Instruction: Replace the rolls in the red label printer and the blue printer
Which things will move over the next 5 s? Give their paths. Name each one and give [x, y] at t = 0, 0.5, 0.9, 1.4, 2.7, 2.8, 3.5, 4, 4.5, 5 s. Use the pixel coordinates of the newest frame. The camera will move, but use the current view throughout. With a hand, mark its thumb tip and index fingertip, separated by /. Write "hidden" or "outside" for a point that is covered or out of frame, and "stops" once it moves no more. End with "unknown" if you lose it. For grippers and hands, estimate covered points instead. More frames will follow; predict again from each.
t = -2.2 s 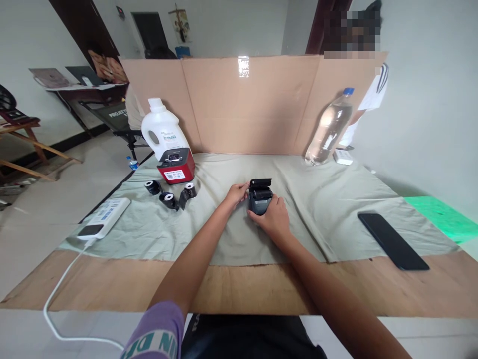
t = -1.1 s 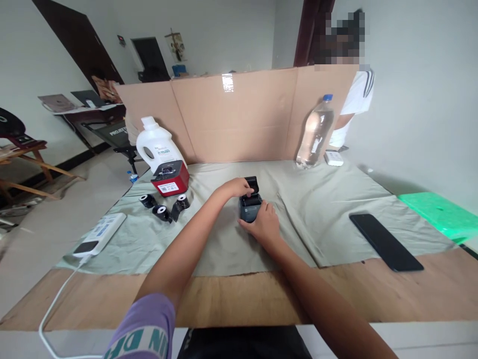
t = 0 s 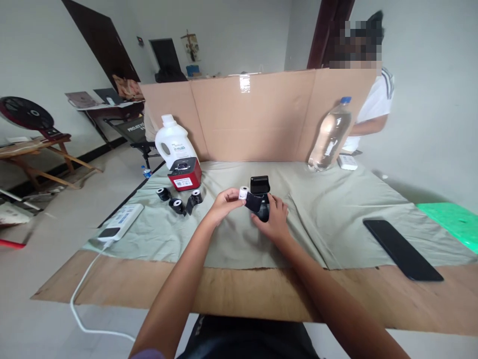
white roll with black label strip: [246, 195] [239, 206] [238, 206] [216, 190] [150, 207] [151, 208] [146, 205] [151, 204] [153, 205] [156, 206]
left hand: [246, 200]/[243, 196] [245, 209]/[245, 206] [239, 200]/[242, 204] [217, 186]/[217, 188] [161, 204]/[153, 206] [160, 203]/[154, 203] [145, 202]/[142, 200] [155, 202]/[150, 200] [159, 205]/[151, 197] [165, 207]/[153, 197]
right hand: [255, 214]/[267, 195] [252, 213]/[253, 212] [254, 211]/[258, 215] [250, 217]/[251, 219] stops

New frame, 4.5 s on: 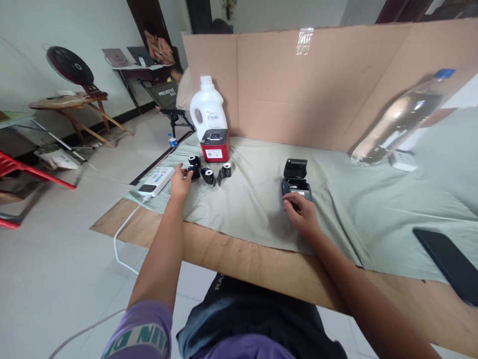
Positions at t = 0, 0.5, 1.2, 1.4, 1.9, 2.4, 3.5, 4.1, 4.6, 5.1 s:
black label roll with white core: [208, 176] [208, 176] [210, 175] [210, 173] [288, 185] [289, 198] [297, 181] [300, 184] [299, 185] [308, 176]
left hand: [191, 172]/[184, 163] [197, 175]/[187, 163] [213, 179]/[211, 175] [217, 177]/[214, 171] [281, 171]/[290, 178] [278, 176]/[297, 198] [302, 202]/[295, 196] [302, 203]/[300, 199] [300, 206]/[295, 202] [298, 189]/[297, 180]
right hand: [285, 201]/[283, 201] [285, 201]/[283, 200] [285, 201]/[283, 201] [285, 201]/[283, 201] [289, 173]/[278, 172] [298, 197]/[292, 197] [298, 174]/[294, 173] [302, 180]/[298, 177] [301, 184]/[299, 179] [310, 173]/[306, 164]

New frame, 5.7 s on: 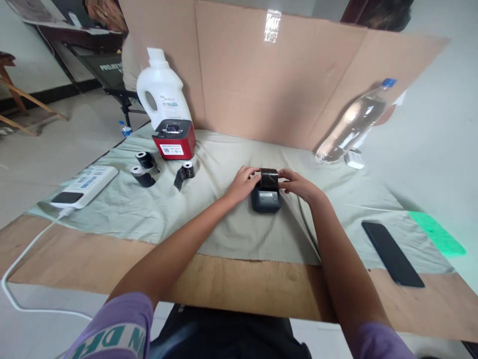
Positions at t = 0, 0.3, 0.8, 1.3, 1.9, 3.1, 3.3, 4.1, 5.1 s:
small dark blue printer: [266, 195] [261, 198] [261, 199] [274, 187] [319, 166] stops
red and black label printer: [174, 141] [174, 141] [174, 141] [174, 141] [174, 141] [192, 134] [223, 132] [259, 183] [259, 184]
left hand: [260, 177]/[262, 174] [258, 185]/[262, 173] [261, 192]/[267, 185] [265, 203]/[275, 190] [266, 205]/[276, 190] [179, 128]/[181, 131] [210, 127]/[212, 123] [244, 187]/[241, 172] [243, 187]/[245, 180]
right hand: [277, 187]/[275, 180] [274, 188]/[271, 179] [266, 198]/[274, 187] unknown

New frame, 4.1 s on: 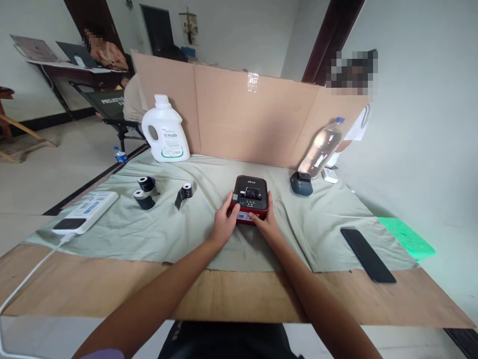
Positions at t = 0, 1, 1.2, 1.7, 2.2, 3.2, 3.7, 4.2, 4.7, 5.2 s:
left hand: [237, 204]/[234, 191] [236, 203]/[238, 197] [236, 204]/[237, 197] [234, 196]/[237, 201] [229, 189]/[236, 187] [235, 196]/[237, 195] [234, 197]/[236, 192] [242, 191]/[241, 181] [244, 188]/[247, 184] [241, 194]/[250, 195]

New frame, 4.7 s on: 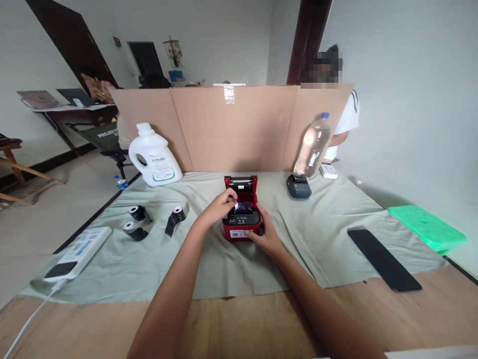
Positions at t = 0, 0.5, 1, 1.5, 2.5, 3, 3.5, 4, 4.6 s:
red and black label printer: [242, 216] [243, 217] [243, 220] [240, 217] [237, 218] [228, 219] stops
thin black label roll: [242, 207] [244, 207] [238, 201] [144, 206] [153, 223] stops
black label roll with white core: [178, 214] [178, 214] [178, 214] [178, 214] [180, 215] [207, 213] [209, 218] [212, 229] [215, 223]
left hand: [234, 204]/[236, 200] [233, 211]/[243, 210] [231, 203]/[235, 195] [153, 210]/[142, 210] [175, 220]/[176, 211] [200, 213]/[199, 214] [202, 217]/[202, 215] [206, 222]/[211, 213] [217, 234]/[214, 212]
right hand: [245, 233]/[257, 204] [246, 231]/[255, 205] [247, 231]/[255, 205] [246, 231]/[255, 204] [246, 230]/[255, 205] [230, 222]/[227, 215] [220, 231]/[203, 206] [221, 233]/[206, 222] [219, 232]/[208, 215]

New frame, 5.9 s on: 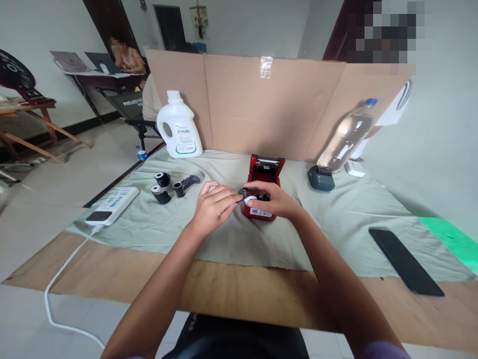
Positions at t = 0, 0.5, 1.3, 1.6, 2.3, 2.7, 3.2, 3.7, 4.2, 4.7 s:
black label roll with white core: [251, 194] [252, 195] [265, 184] [265, 183] [265, 183] [266, 187] [268, 188] [268, 186] hidden hidden
left hand: [237, 202]/[243, 201] [241, 203]/[246, 200] [245, 201]/[247, 194] [243, 200]/[245, 195] [261, 186]/[261, 179] [262, 182]/[264, 184] [259, 187]/[261, 191] [260, 186]/[261, 188] [252, 186]/[259, 174] [253, 187]/[259, 174]
right hand: [248, 202]/[242, 190] [254, 199]/[243, 193] [269, 190]/[269, 185] [268, 190]/[268, 184] [273, 187]/[270, 186] [284, 157]/[280, 160] [279, 189]/[281, 173] [283, 183]/[282, 174] [280, 189]/[278, 175] [279, 190]/[277, 174]

